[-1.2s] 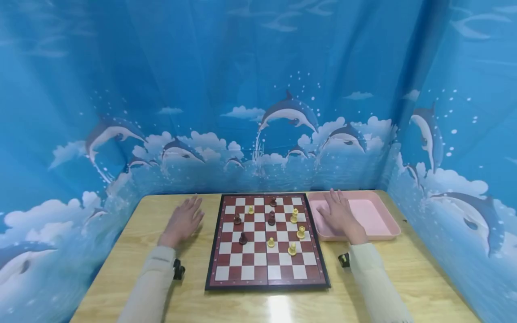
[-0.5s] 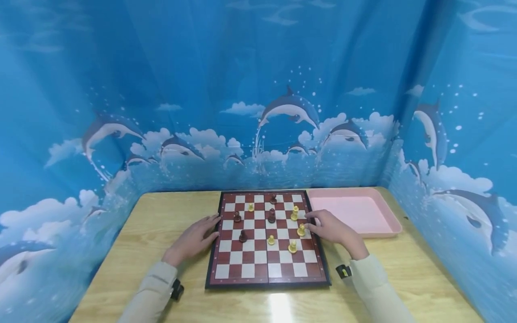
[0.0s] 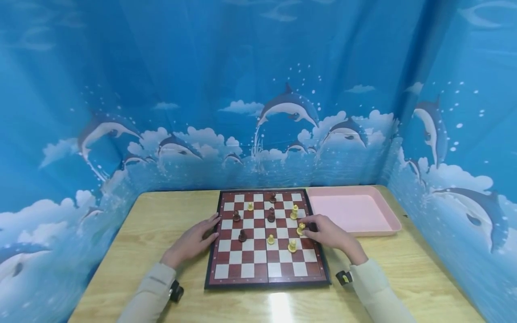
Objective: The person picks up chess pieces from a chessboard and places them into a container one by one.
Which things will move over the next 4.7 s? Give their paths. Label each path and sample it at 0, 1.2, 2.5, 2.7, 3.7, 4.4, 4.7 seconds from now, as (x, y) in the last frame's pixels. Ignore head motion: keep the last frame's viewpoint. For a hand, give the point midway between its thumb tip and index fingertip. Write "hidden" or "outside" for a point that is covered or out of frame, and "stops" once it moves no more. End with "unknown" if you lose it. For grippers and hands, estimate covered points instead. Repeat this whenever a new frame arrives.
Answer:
cream chess piece: (301, 230) (300, 229) (306, 218) (311, 214) (328, 202) (327, 205) (326, 207)
right hand: (300, 228) (297, 227) (305, 216) (311, 210) (330, 201) stops

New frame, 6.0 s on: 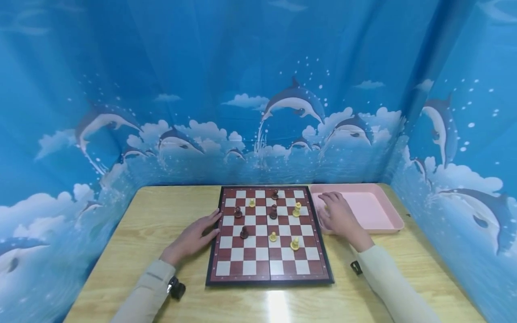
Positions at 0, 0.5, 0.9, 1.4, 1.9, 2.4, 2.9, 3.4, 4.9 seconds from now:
tall cream chess piece: (296, 210) (296, 210) (296, 210) (296, 210) (298, 213) (305, 209) (318, 208) (337, 206) (350, 205)
right hand: (318, 201) (305, 203) (296, 205) (295, 206) (297, 207) (305, 205) (318, 204) (335, 202) (350, 200)

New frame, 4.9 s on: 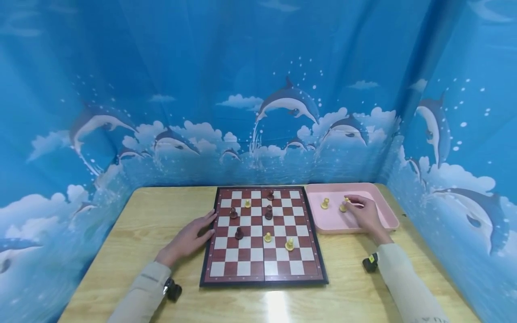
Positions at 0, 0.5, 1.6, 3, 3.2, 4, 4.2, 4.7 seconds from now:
cream chess piece: (289, 245) (289, 245) (289, 245) (290, 245) (290, 242) (315, 230) (327, 225) (352, 209)
right hand: (345, 200) (346, 196) (290, 238) (287, 244) (290, 239) (318, 227) (330, 222) (356, 208)

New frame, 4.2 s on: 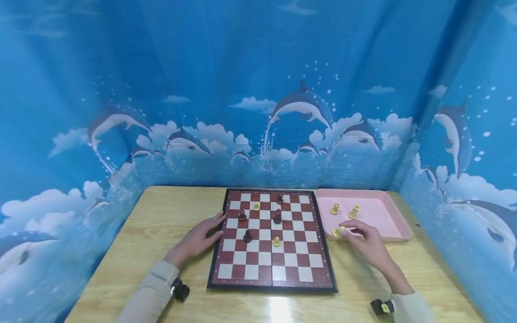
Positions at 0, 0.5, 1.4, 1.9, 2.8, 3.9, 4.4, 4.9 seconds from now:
cream chess piece: (338, 231) (365, 217) (369, 211) (371, 217) stops
right hand: (341, 229) (368, 215) (373, 208) (375, 207) (336, 208) (278, 242) (275, 241) (272, 245)

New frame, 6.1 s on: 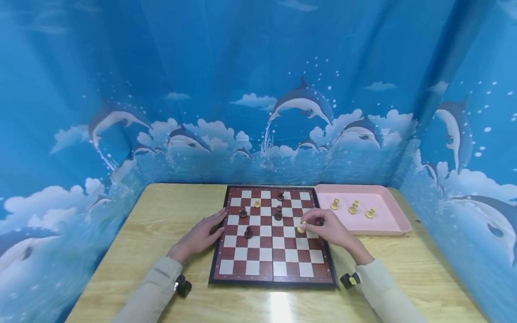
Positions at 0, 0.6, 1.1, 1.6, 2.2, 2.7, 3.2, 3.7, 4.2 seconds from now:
cream chess pawn: (302, 227) (329, 210) (338, 210) stops
right hand: (300, 225) (325, 209) (338, 208) (341, 207) (341, 206) (340, 205) (329, 206) (297, 213) (280, 214)

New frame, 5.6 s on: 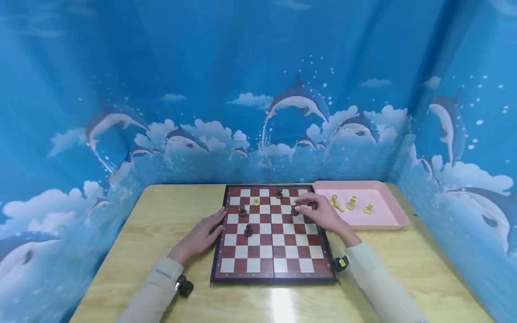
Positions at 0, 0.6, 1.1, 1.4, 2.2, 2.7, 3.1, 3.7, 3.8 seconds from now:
dark brown chess piece: (295, 210) (325, 211) (343, 212) (342, 209) (343, 212) stops
right hand: (294, 205) (325, 206) (342, 206) (343, 205) (345, 202) (346, 202) (345, 197) (324, 186) (316, 184)

